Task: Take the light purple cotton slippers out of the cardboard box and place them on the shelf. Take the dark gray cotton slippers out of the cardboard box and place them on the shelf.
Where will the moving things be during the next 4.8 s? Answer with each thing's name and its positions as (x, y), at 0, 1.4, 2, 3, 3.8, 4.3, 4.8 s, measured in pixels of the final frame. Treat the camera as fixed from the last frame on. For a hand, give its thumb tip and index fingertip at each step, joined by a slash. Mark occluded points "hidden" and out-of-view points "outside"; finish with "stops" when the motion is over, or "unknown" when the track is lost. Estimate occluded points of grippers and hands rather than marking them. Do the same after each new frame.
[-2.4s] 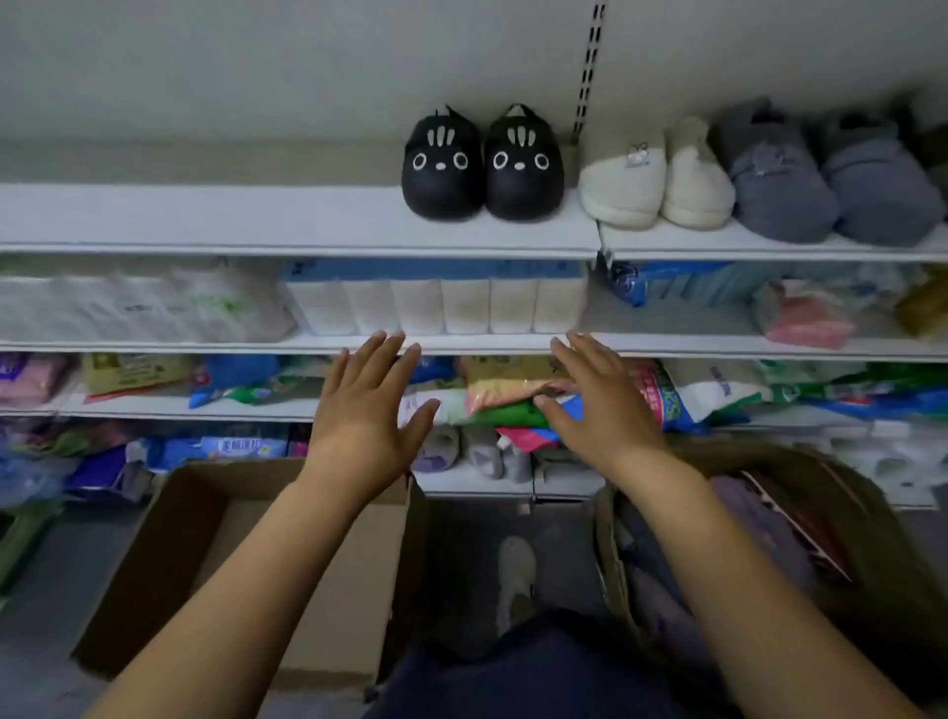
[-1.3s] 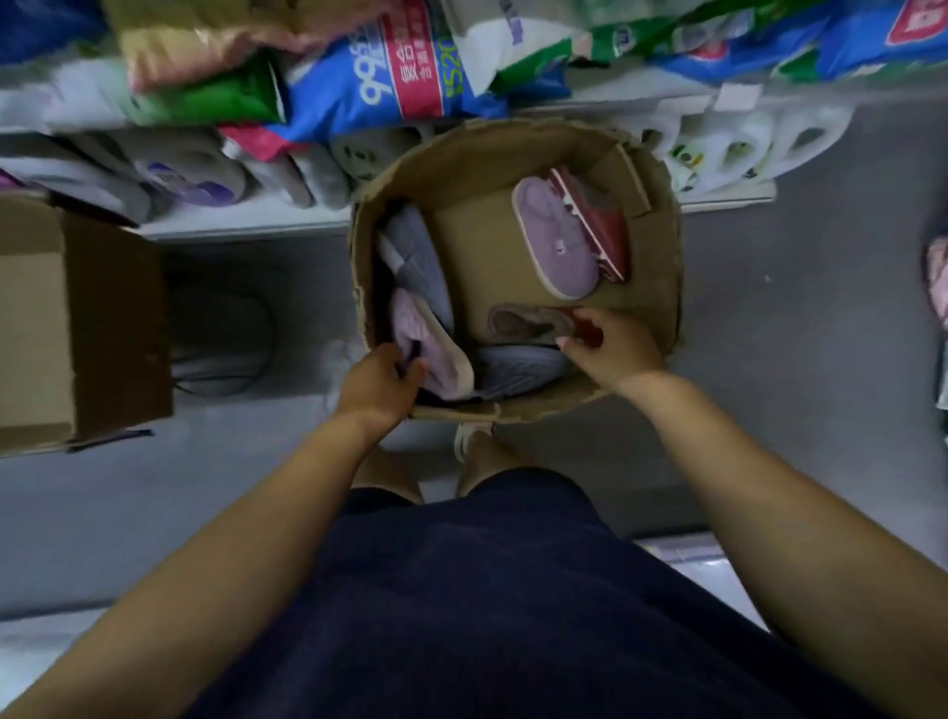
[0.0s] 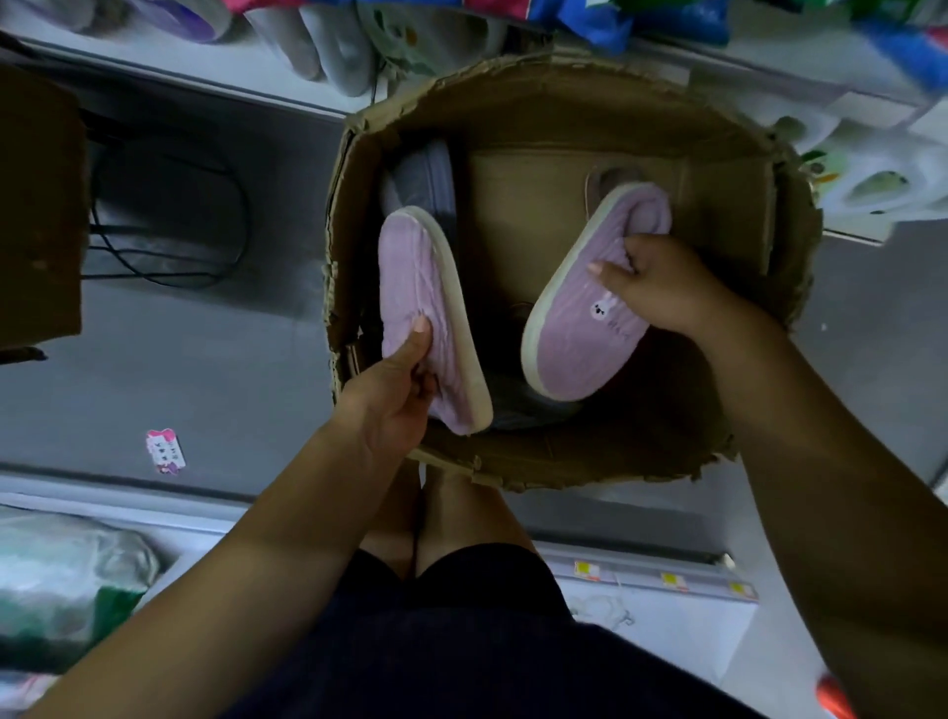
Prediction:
light purple ribbed slipper: (430, 317) (582, 421) (517, 362) hidden hidden hidden hidden
light purple ribbed slipper: (595, 293) (692, 438) (695, 411) hidden hidden hidden hidden
left hand: (441, 317)/(434, 341) (563, 444)/(534, 448) (478, 414)/(473, 412) unknown
right hand: (588, 261)/(600, 279) (713, 475)/(706, 472) (710, 499)/(712, 428) unknown

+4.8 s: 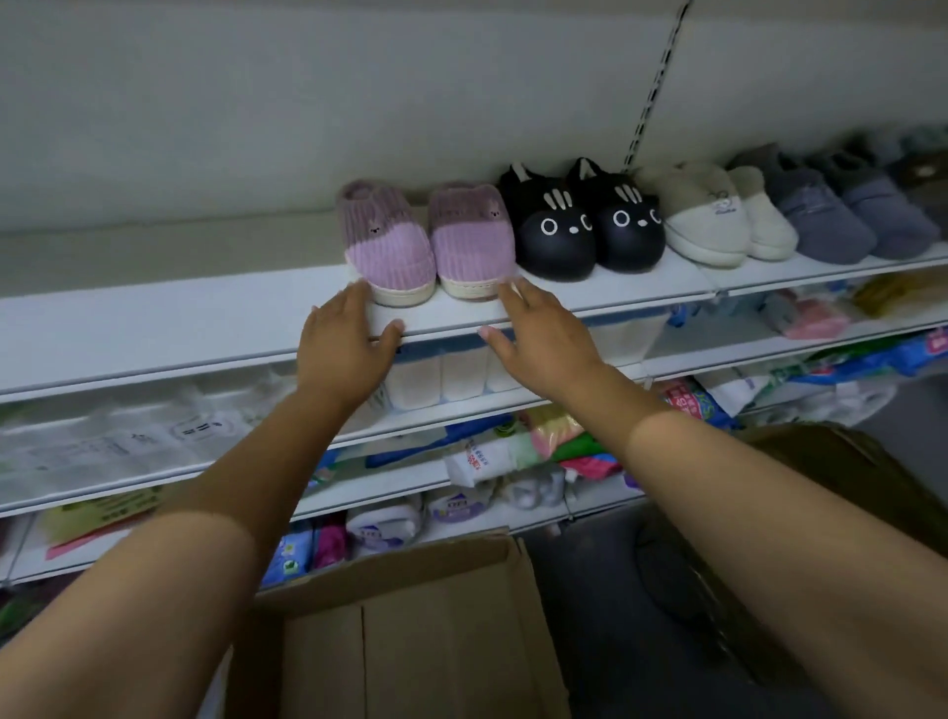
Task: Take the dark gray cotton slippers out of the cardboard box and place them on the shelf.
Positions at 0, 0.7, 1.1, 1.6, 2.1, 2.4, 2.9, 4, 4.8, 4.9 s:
dark gray ribbed bear slipper: (720, 544) (720, 544) (720, 544) (720, 544) (719, 540) (698, 544) (731, 527) (804, 517) stops
dark gray ribbed bear slipper: (849, 617) (849, 617) (849, 617) (849, 617) (849, 617) (849, 617) (849, 617) (816, 534) (804, 530) (816, 528)
left hand: (400, 322)/(366, 294) (830, 617)/(791, 541) outside/(916, 659) (855, 606)/(808, 569) (771, 535)/(731, 544) (737, 539)/(707, 540) (759, 547)/(750, 554) (743, 497)/(714, 500) (833, 542)/(802, 575) (833, 545)/(812, 567)
right hand: (486, 325)/(507, 279) (884, 620)/(885, 547) outside outside (865, 587)/(839, 564) (813, 584)/(786, 562) (800, 553)/(788, 542) (874, 511)/(862, 505) (862, 523)/(854, 513) (870, 519)/(859, 513)

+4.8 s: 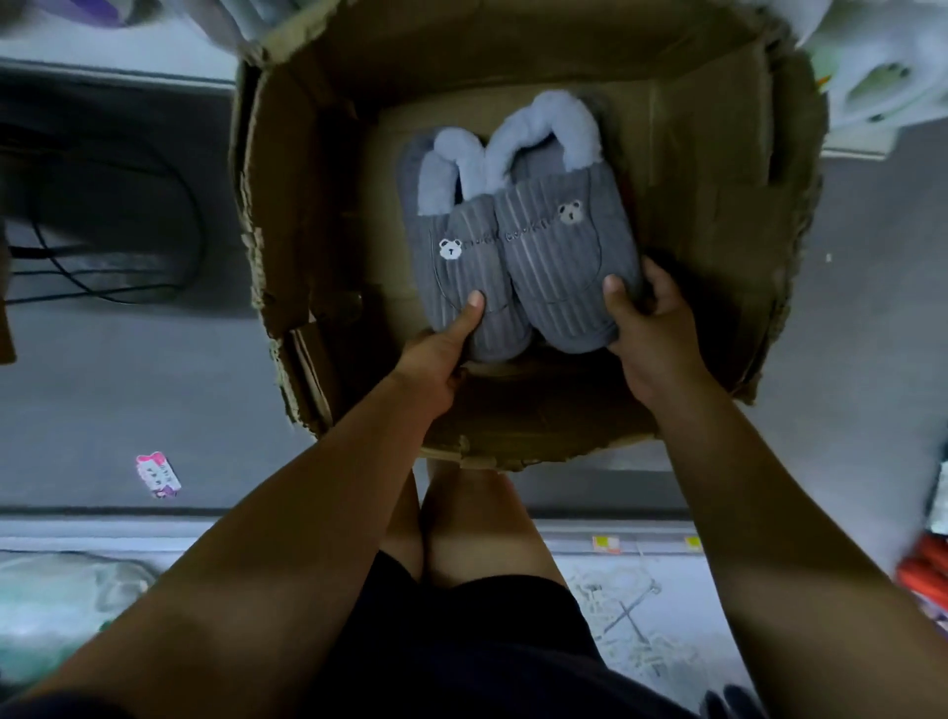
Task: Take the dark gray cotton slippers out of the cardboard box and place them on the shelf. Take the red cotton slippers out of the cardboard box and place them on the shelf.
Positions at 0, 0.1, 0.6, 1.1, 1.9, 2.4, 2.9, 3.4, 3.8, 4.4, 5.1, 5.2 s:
dark gray ribbed bear slipper: (563, 225) (566, 227) (498, 427) hidden hidden hidden hidden hidden hidden hidden hidden hidden
dark gray ribbed bear slipper: (462, 245) (457, 250) (206, 504) hidden hidden hidden hidden hidden hidden hidden hidden hidden
left hand: (495, 284)/(469, 305) (482, 289)/(462, 304) (284, 507)/(307, 436) outside unknown
right hand: (605, 274)/(634, 253) (610, 274)/(628, 256) (561, 502)/(571, 405) unknown

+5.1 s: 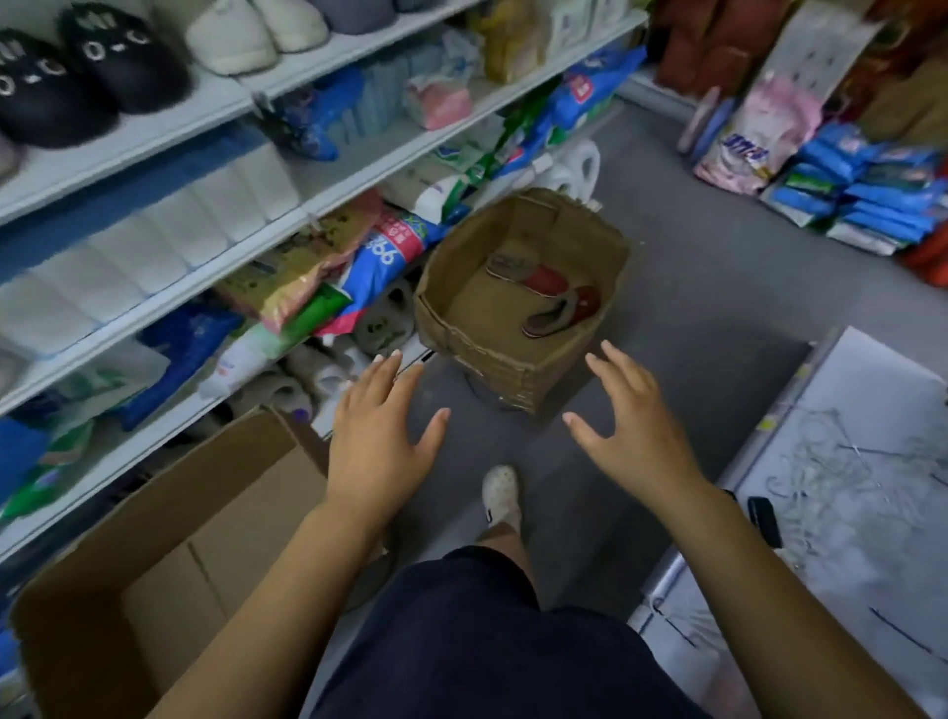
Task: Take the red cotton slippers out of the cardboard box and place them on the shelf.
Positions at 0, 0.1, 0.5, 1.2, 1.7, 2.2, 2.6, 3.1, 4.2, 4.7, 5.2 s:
red fur-lined slipper: (527, 274) (527, 274) (527, 274) (527, 269) (518, 289) (518, 286) (517, 287) (522, 283) (430, 334) (256, 551) outside
red fur-lined slipper: (563, 311) (563, 311) (563, 311) (563, 311) (552, 313) (541, 310) (501, 314) (504, 303) (434, 398) (255, 689) outside
left hand: (443, 408)/(418, 365) (476, 376)/(453, 335) (518, 231)/(497, 213) (531, 295)/(515, 306) (534, 313)/(540, 326) (518, 309)/(527, 309) (496, 321)/(504, 326) (518, 298)/(524, 305) (470, 394)/(453, 413) (308, 671)/(268, 697) outside
right hand: (567, 411)/(588, 353) (594, 382)/(618, 329) (621, 246)/(635, 216) (556, 260)/(560, 258) (543, 288)/(551, 275) (539, 286)/(546, 287) (539, 289)/(537, 287) (537, 276)/(538, 285) (482, 304)/(462, 321) (308, 544)/(280, 537) outside

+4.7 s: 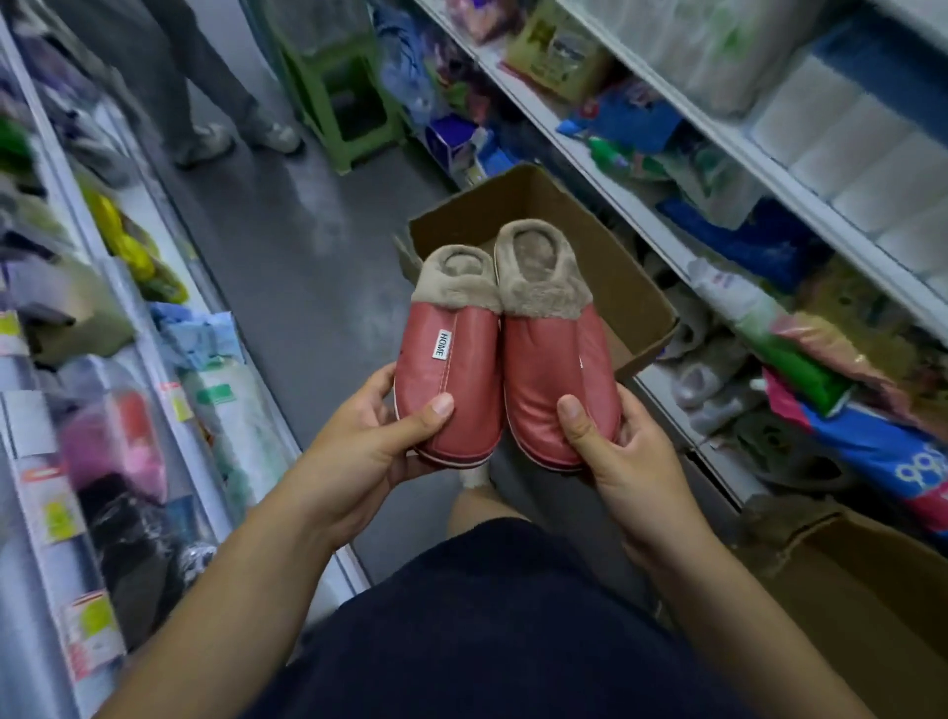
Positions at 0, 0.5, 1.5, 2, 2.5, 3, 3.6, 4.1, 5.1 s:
red fur-lined slipper: (554, 344) (428, 112) outside outside outside outside stops
red fur-lined slipper: (450, 356) (300, 72) outside outside outside stops
left hand: (454, 404)/(442, 364) (302, 101)/(304, 103) outside outside outside outside outside outside outside
right hand: (561, 404)/(566, 369) (415, 105)/(441, 108) outside outside outside outside outside outside outside

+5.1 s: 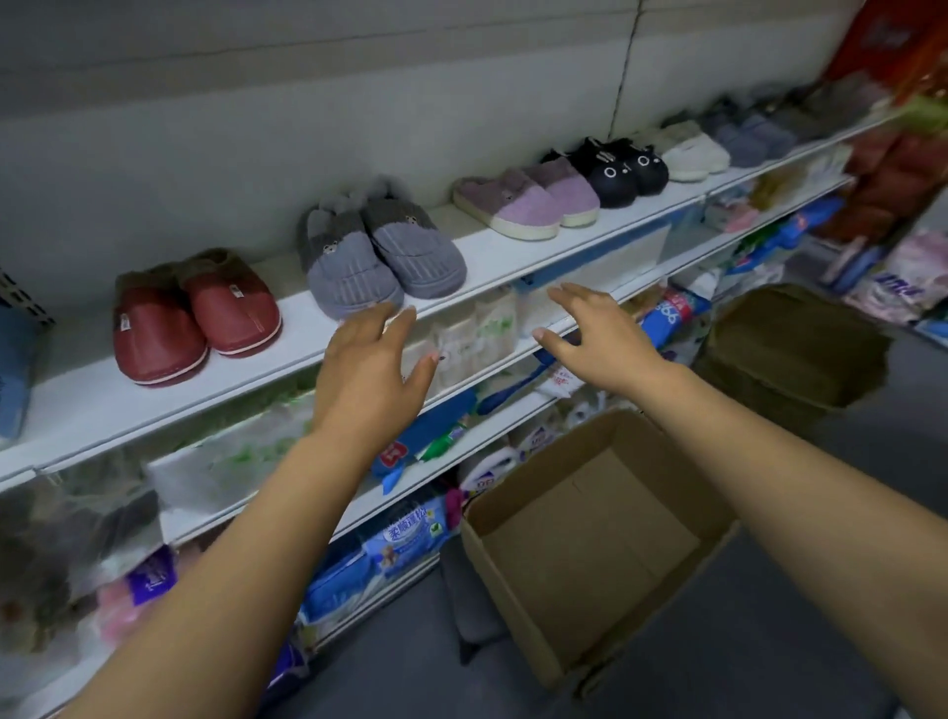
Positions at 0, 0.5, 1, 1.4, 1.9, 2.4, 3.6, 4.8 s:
light purple ribbed slipper: (507, 206) (507, 206) (507, 206) (520, 205) (501, 214) (502, 201) (575, 181) hidden
light purple ribbed slipper: (561, 191) (561, 191) (561, 191) (562, 191) (536, 200) stops
left hand: (431, 356)/(407, 314) (592, 302)/(551, 277) (623, 270)/(583, 242) (577, 226)/(536, 209) (544, 220)/(510, 223) (540, 214)/(513, 217) (614, 192)/(587, 183) (685, 186)/(655, 163)
right hand: (538, 329)/(553, 286) (707, 292)/(704, 256) (656, 232)/(651, 213) (582, 205)/(588, 187) (556, 224)/(554, 192) (616, 184)/(616, 169) (697, 161)/(691, 147) (705, 172)/(697, 159)

